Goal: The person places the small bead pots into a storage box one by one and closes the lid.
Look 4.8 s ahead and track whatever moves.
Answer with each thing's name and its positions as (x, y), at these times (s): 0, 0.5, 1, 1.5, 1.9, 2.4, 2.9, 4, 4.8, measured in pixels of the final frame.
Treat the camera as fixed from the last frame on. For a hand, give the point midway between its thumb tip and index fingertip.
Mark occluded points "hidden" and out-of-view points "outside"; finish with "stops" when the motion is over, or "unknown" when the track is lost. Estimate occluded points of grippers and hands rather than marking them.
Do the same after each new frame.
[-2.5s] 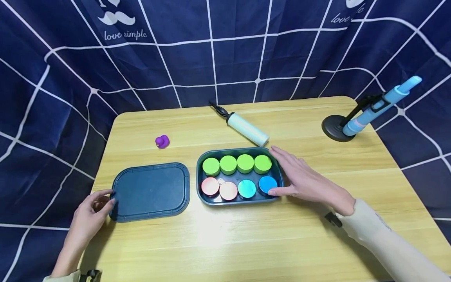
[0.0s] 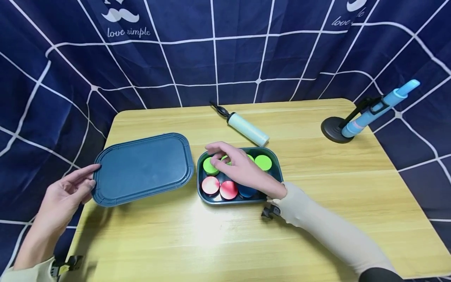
dark blue storage box lid: (143, 168) (159, 163) (171, 160) (192, 155) (211, 153) (231, 153) (238, 152) (249, 149) hidden
left hand: (103, 175) (119, 168) (131, 165) (152, 157) (172, 155) (192, 154) (199, 153) (202, 156) unknown
right hand: (214, 155) (209, 153) (220, 150) (240, 144) (260, 145) (279, 145) (288, 145) (303, 149) unknown

